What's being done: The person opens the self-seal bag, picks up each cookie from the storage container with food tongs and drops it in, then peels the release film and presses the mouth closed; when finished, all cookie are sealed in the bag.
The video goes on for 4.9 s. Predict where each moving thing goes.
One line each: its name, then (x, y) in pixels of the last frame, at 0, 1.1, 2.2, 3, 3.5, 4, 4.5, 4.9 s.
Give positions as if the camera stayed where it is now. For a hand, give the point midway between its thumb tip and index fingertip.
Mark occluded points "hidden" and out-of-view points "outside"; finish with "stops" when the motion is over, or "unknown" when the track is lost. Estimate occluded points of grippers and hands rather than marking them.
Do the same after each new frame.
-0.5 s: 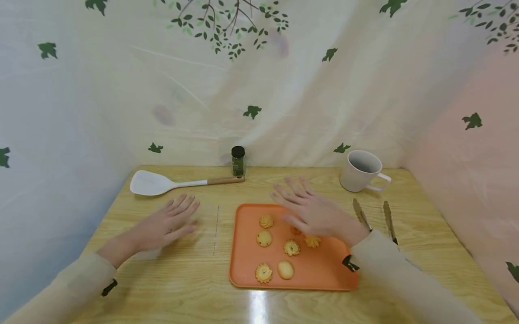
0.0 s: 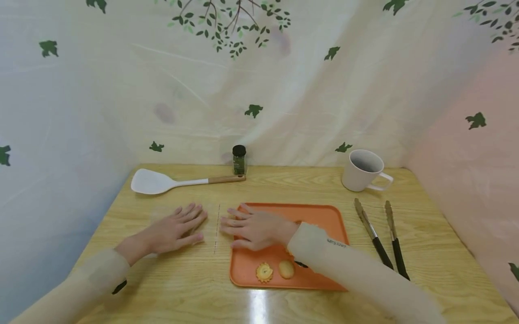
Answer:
left hand: (205, 224) (206, 228) (195, 224) (192, 222) (192, 221) (192, 221) (193, 222) (194, 225)

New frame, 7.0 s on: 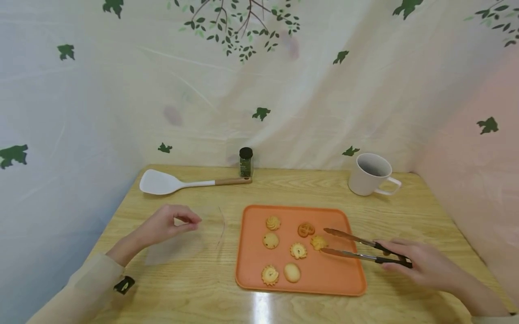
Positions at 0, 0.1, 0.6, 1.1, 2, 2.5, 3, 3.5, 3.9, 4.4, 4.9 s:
clear self-seal plastic bag: (187, 234) (187, 234) (188, 235) (186, 234) (188, 234) (190, 233) (190, 232) (194, 229) (195, 226) (197, 232) (193, 234)
metal tongs with black handles: (371, 251) (369, 251) (365, 250) (365, 251) (367, 248) (337, 234) (262, 222) (241, 224) (241, 218) (237, 219) (237, 221)
golden star-shaped cookie: (319, 243) (319, 243) (319, 243) (320, 242) (322, 239) (294, 228) (221, 226) (205, 227) stops
left hand: (199, 226) (199, 226) (200, 228) (199, 229) (202, 228) (203, 227) (204, 227) (207, 229) (205, 223) (210, 229) (205, 226)
right hand: (378, 254) (376, 255) (372, 254) (373, 255) (374, 253) (345, 236) (273, 224) (254, 227) stops

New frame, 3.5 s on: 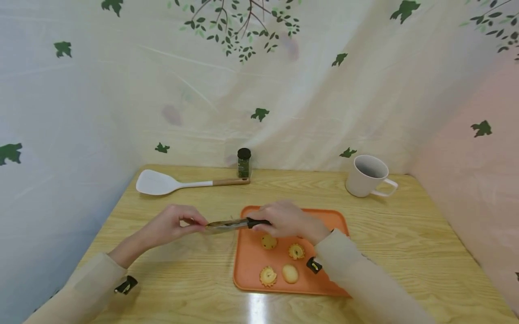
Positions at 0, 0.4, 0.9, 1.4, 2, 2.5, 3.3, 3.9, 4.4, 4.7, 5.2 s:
metal tongs with black handles: (240, 224) (239, 218) (235, 219) (236, 221) (258, 222) (306, 234) (340, 251) (351, 254) (352, 253) (349, 252) (322, 236)
round scalloped cookie with dark center: (296, 252) (296, 252) (296, 252) (296, 252) (296, 252) (296, 252) (296, 252) (306, 248) (307, 247) (310, 243) (282, 232)
right hand: (252, 228) (250, 223) (250, 224) (249, 226) (267, 225) (314, 235) (346, 253) (357, 256) (359, 256) (356, 255) (331, 238)

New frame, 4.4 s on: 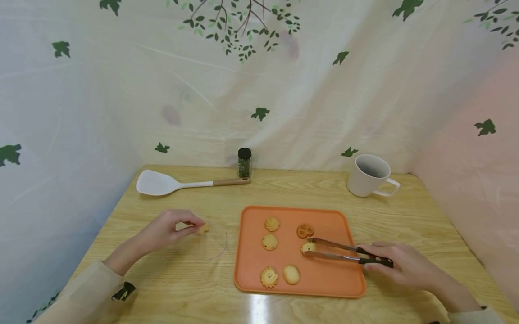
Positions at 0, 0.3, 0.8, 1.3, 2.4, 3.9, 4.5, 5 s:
metal tongs with black handles: (354, 254) (350, 253) (323, 237) (264, 225) (222, 229) (288, 235) (335, 265) (340, 270)
round scalloped cookie with dark center: (308, 248) (311, 244) (283, 233) (228, 227) (193, 233) (198, 232) stops
left hand: (202, 229) (203, 227) (205, 226) (206, 224) (210, 217) (207, 218) (205, 222) (204, 224)
right hand: (361, 256) (358, 256) (332, 239) (273, 227) (232, 231) (295, 236) (343, 265) (348, 271)

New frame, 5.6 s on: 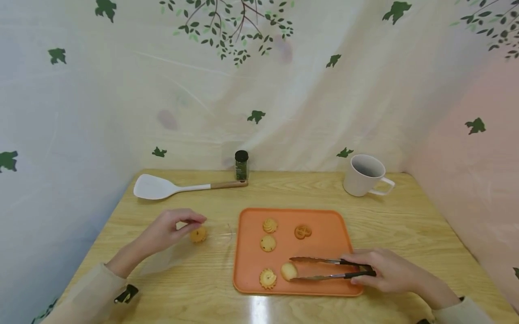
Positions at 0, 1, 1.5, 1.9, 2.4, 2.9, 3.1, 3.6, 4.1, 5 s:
metal tongs with black handles: (337, 268) (332, 265) (325, 261) (324, 259) (310, 238) (266, 232) (258, 232) (234, 231) (223, 230) (229, 231)
pale smooth oval cookie: (289, 271) (285, 266) (281, 261) (280, 260) (266, 239) (226, 239) (220, 240) (196, 243) (186, 244) (187, 247)
right hand: (344, 269) (340, 266) (332, 261) (332, 259) (319, 240) (274, 233) (267, 236) (243, 232) (230, 228) (239, 228)

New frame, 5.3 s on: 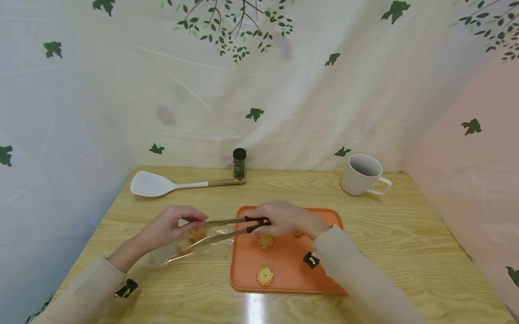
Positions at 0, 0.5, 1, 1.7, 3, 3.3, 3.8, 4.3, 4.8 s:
metal tongs with black handles: (238, 226) (279, 219) (318, 229) (338, 235) (337, 235) (336, 233) (314, 231) (270, 233) (250, 230)
brown pretzel-shaped cookie: (298, 233) (298, 233) (298, 233) (298, 233) (298, 228) (296, 227) (272, 228) (231, 241) (210, 248)
right hand: (248, 229) (288, 221) (326, 231) (345, 238) (346, 237) (344, 235) (323, 232) (279, 234) (259, 230)

